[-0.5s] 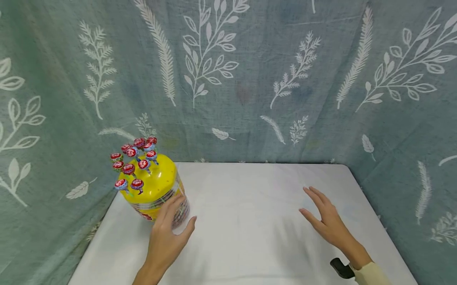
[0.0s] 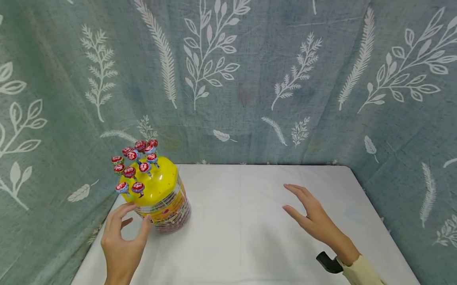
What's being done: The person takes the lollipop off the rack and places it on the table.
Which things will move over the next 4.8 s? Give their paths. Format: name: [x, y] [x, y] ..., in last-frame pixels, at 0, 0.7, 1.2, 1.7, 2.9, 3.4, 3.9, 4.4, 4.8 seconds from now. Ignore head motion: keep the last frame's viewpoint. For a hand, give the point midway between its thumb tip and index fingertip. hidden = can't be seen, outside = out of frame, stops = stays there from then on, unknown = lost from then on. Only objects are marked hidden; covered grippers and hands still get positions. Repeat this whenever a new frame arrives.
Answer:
light blue lollipop with yellow stick: [152, 158] [152, 158] [152, 158] [152, 158] [154, 160] [162, 147] [183, 148] [195, 161] [206, 164]
left hand: [134, 209] [121, 188] [131, 187] stops
right hand: [276, 196] [245, 188] [219, 181] [196, 172] [150, 162] [156, 150] [177, 151] [187, 164] [198, 166]

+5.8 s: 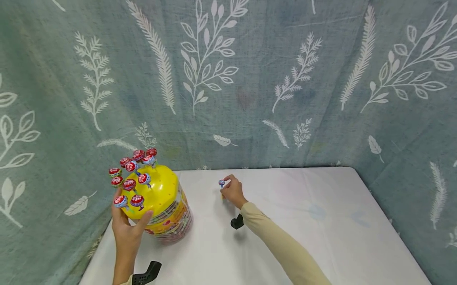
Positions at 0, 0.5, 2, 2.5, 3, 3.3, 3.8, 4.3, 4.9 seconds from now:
right hand: [214, 185] [219, 190] [202, 174] [189, 177] [172, 186] [159, 194] [136, 202] stops

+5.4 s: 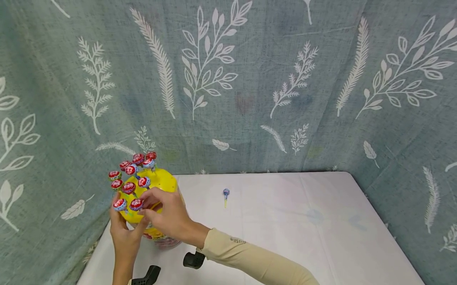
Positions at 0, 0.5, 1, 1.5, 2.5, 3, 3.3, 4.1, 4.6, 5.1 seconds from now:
purple lollipop: [136, 205] [135, 205] [134, 205] [129, 195] [166, 178] [179, 176] [187, 177] [210, 177] [222, 178] [228, 181]
right hand: [133, 204] [132, 205] [129, 202] [125, 194] [159, 181] [172, 179] [179, 179] [202, 180] [214, 180] [219, 183]

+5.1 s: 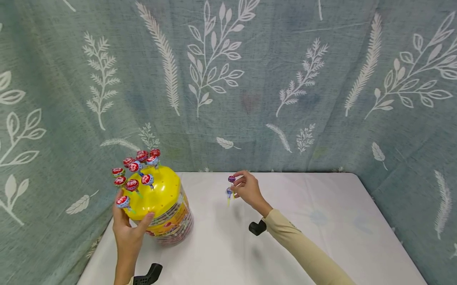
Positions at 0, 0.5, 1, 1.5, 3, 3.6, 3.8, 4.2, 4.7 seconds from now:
purple lollipop: [231, 180] [236, 182] [239, 187] [240, 190] hidden hidden hidden [240, 193] [240, 193]
right hand: [223, 182] [227, 185] [230, 188] [232, 191] [220, 178] [202, 179] [196, 180] [183, 184] [165, 190]

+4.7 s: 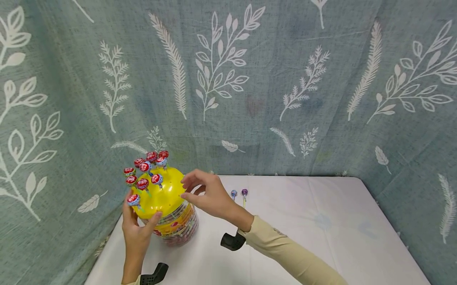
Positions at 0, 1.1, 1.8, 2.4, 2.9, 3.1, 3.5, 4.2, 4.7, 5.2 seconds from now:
blue lollipop with green stick: [134, 200] [134, 200] [133, 201] [134, 202] [129, 193] [132, 194] [151, 189] [189, 182] [207, 177] [224, 175]
right hand: [174, 189] [136, 203] [130, 203] [128, 200] [125, 194] [127, 195] [147, 190] [182, 183] [200, 178] [216, 176]

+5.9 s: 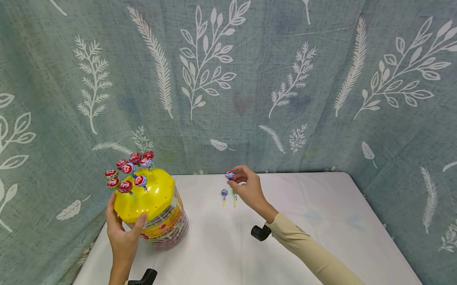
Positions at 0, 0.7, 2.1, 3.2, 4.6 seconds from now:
blue lollipop with green stick: [230, 176] [241, 181] [249, 191] stops
right hand: [221, 177] [233, 181] [241, 190] [234, 173] [165, 178]

